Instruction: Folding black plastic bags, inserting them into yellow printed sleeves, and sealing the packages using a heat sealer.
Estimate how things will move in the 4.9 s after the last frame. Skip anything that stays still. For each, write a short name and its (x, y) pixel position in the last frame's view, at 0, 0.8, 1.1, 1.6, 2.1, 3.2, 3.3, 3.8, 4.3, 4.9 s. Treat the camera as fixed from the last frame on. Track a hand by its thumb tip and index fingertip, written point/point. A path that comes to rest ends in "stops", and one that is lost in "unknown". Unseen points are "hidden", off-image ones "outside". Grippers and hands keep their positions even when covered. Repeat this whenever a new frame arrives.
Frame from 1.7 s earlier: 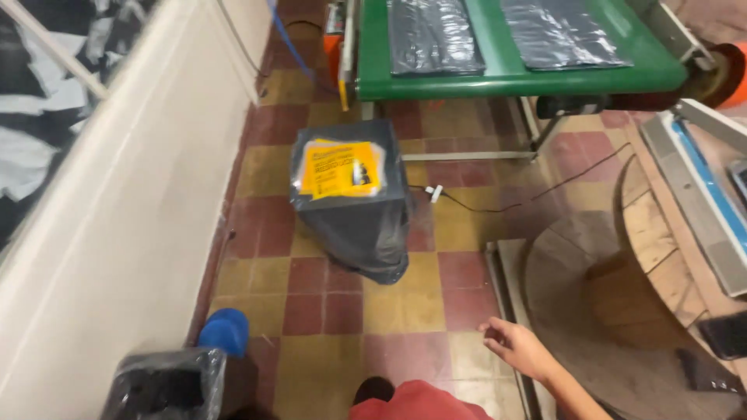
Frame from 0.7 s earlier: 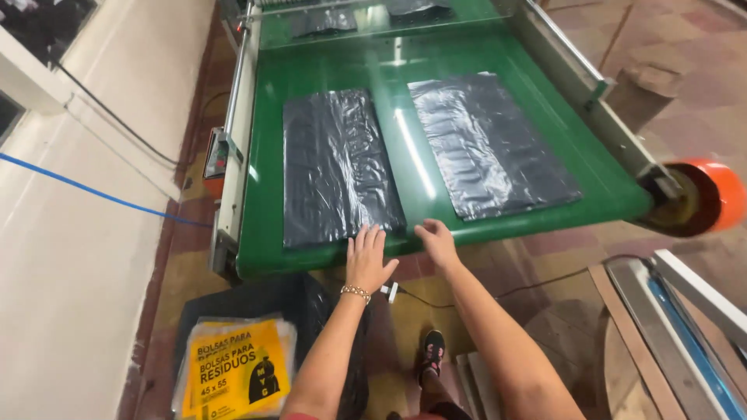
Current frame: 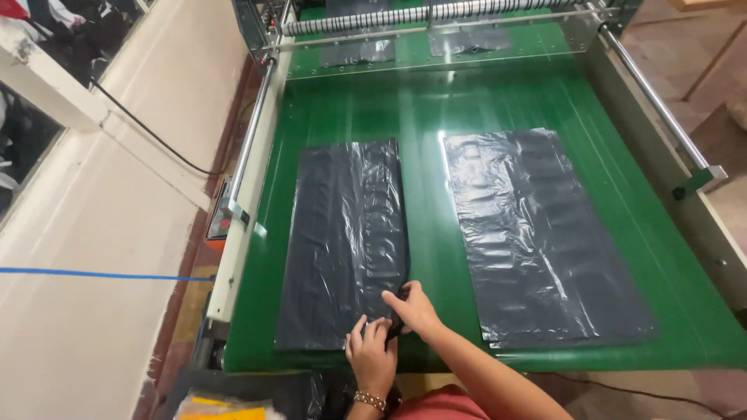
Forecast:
black plastic bag stack: (347, 245) (371, 227) (376, 221) (377, 230) (379, 252) (372, 263) (367, 262) (379, 281) (361, 286) (359, 277)
black plastic bag stack: (543, 237) (543, 237) (543, 237) (543, 237) (543, 237) (543, 237) (543, 237) (543, 237) (543, 237) (524, 233)
left hand: (394, 338)/(390, 323) (324, 283)/(324, 275) (330, 226)/(327, 223) (322, 234)/(322, 233) (320, 235)/(321, 237) (365, 298)/(350, 259) (347, 309)/(337, 272) (360, 287)/(361, 298) (336, 269)/(328, 259) (557, 261)/(544, 226)
right hand: (383, 295)/(402, 292) (451, 289)/(439, 274) (431, 205)/(438, 214) (398, 184)/(421, 178) (418, 223)/(414, 212) (381, 258)/(395, 230) (388, 256)/(404, 227) (379, 327)/(374, 322) (490, 295)/(489, 287) (599, 299)/(645, 298)

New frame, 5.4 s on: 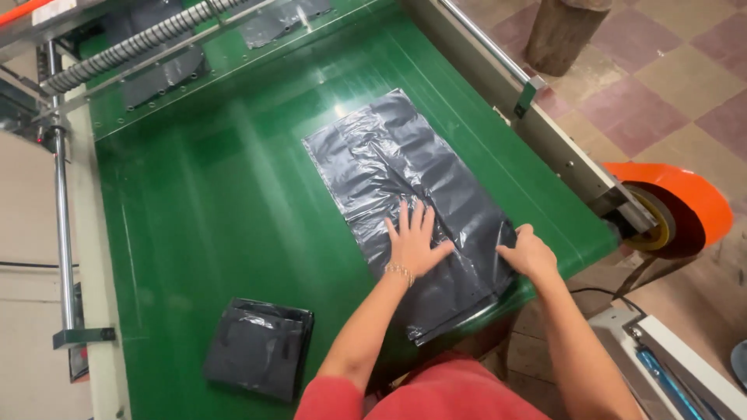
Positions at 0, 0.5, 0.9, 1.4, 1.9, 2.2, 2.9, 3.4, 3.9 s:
black plastic bag stack: (411, 212) (415, 215) (414, 215) (397, 187) (394, 193) (401, 198) (408, 221) (413, 223) (393, 189)
left hand: (454, 251)/(432, 214) (408, 322)/(402, 308) (432, 332)/(412, 306) (331, 230)/(369, 225) (383, 248)/(381, 254) (360, 232)/(351, 229) (351, 225)/(350, 229) (348, 227)/(344, 224) (349, 210)/(344, 212)
right hand: (496, 251)/(515, 235) (516, 230)/(509, 226) (508, 223)/(501, 219) (473, 165)/(464, 163) (417, 145)/(439, 129) (416, 150)/(435, 134) (459, 179)/(453, 168) (466, 188)/(460, 184) (414, 107)/(417, 106)

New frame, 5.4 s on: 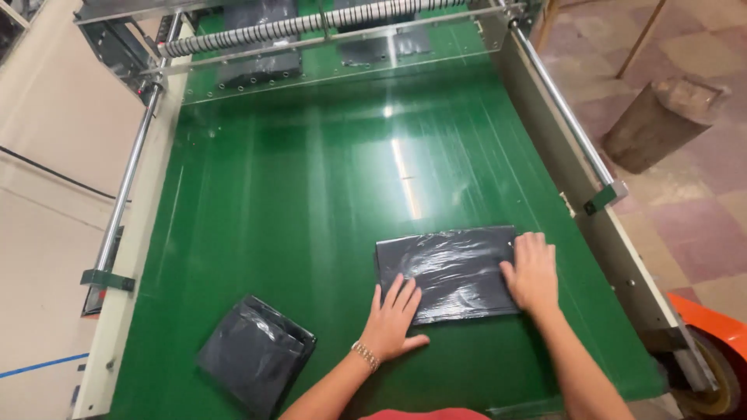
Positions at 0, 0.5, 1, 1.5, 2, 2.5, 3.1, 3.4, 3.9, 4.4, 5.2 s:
black plastic bag stack: (451, 274) (435, 337) (390, 356) (326, 404) (333, 411) (339, 416) outside outside outside outside outside
yellow printed sleeve: hidden hidden outside outside outside outside (319, 310) (372, 306) (370, 300) (355, 309) (347, 279)
left hand: (428, 337)/(418, 293) (430, 316)/(425, 337) (425, 292)/(400, 280) outside outside outside (337, 323)/(333, 330) (390, 333)/(379, 330) (387, 323)/(382, 318) (396, 317)/(392, 318) (330, 337)/(320, 334)
right hand: (498, 269)/(507, 243) (452, 379)/(448, 377) (498, 326)/(513, 310) (426, 313)/(456, 322) unknown

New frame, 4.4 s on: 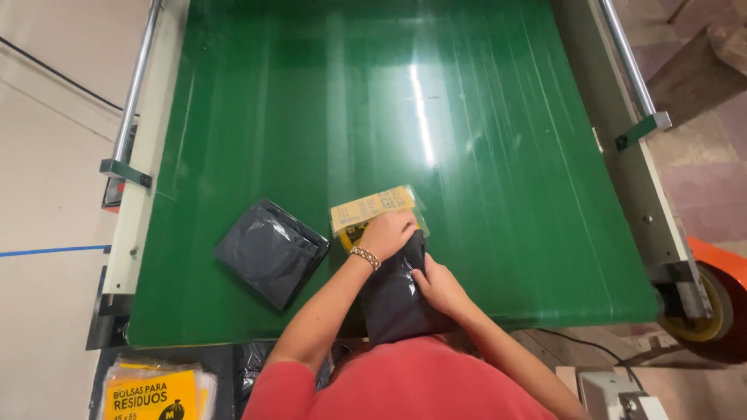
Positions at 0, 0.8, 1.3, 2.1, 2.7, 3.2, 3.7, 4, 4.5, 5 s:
black plastic bag stack: (272, 253) (272, 253) (272, 253) (280, 250) (256, 272) (303, 248) (239, 350) outside (316, 333) (339, 294)
black plastic bag stack: (397, 292) (365, 288) (365, 288) hidden hidden hidden hidden hidden hidden hidden
yellow printed sleeve: (376, 216) (370, 187) (397, 253) (410, 242) (397, 238) stops
yellow printed sleeve: (152, 397) (152, 397) (152, 397) (152, 397) (152, 397) outside outside outside (215, 256) (247, 228)
left hand: (416, 226)/(411, 227) (351, 239)/(341, 236) (359, 308)/(360, 306) (245, 234)/(220, 226) (181, 303)/(178, 308) (194, 406)/(178, 405) outside outside (255, 254)/(255, 257) (289, 250)/(287, 252)
right hand: (414, 270)/(416, 256) (416, 219)/(418, 225) (446, 290)/(450, 298) (431, 243)/(435, 249) (272, 254)/(284, 237) (294, 249)/(305, 239) (221, 334)/(224, 321) (152, 410)/(157, 385) (321, 313)/(325, 297) (357, 283)/(362, 272)

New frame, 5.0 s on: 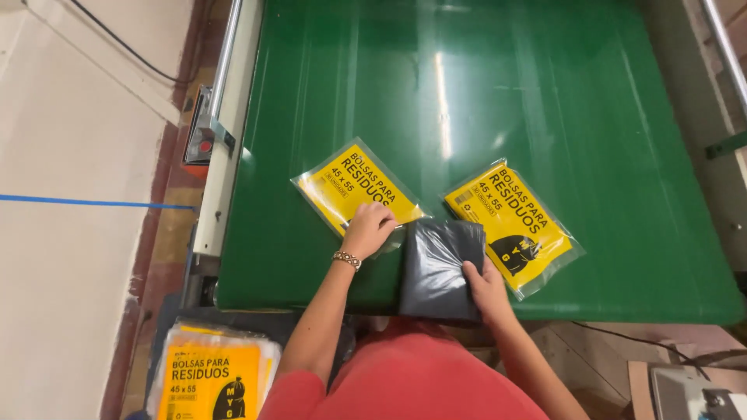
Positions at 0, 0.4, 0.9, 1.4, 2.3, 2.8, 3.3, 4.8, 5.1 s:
black plastic bag stack: (442, 270) (395, 287) (393, 277) hidden hidden hidden hidden hidden hidden
yellow printed sleeve: (356, 195) (354, 197) (352, 196) (399, 256) outside outside outside outside outside
heat sealer with lever: (694, 397) (694, 397) (694, 397) (694, 397) (694, 397) (694, 397) (694, 397) outside outside
left hand: (394, 222)/(391, 224) (405, 222)/(402, 223) (338, 256)/(329, 258) (367, 312)/(365, 310) (555, 414)/(546, 411) outside outside outside outside
right hand: (469, 260)/(469, 250) (403, 259)/(405, 244) (405, 218)/(409, 226) (458, 301)/(459, 309) outside outside outside outside outside

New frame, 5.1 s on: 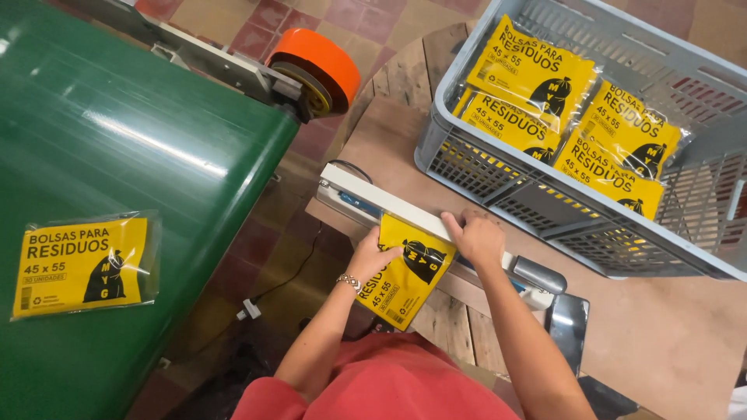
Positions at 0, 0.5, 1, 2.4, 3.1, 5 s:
yellow printed sleeve: (404, 270) (405, 269) (405, 271) (237, 319) (236, 321) (617, 136)
left hand: (404, 250)/(393, 238) (403, 251)/(394, 241) (403, 249)/(393, 241) (211, 324)/(201, 299) (104, 235)/(110, 233) unknown
right hand: (443, 214)/(461, 228) (444, 215)/(462, 230) (444, 215)/(461, 229) (238, 279)/(262, 275) (250, 314)/(263, 298) (565, 145)/(558, 120)

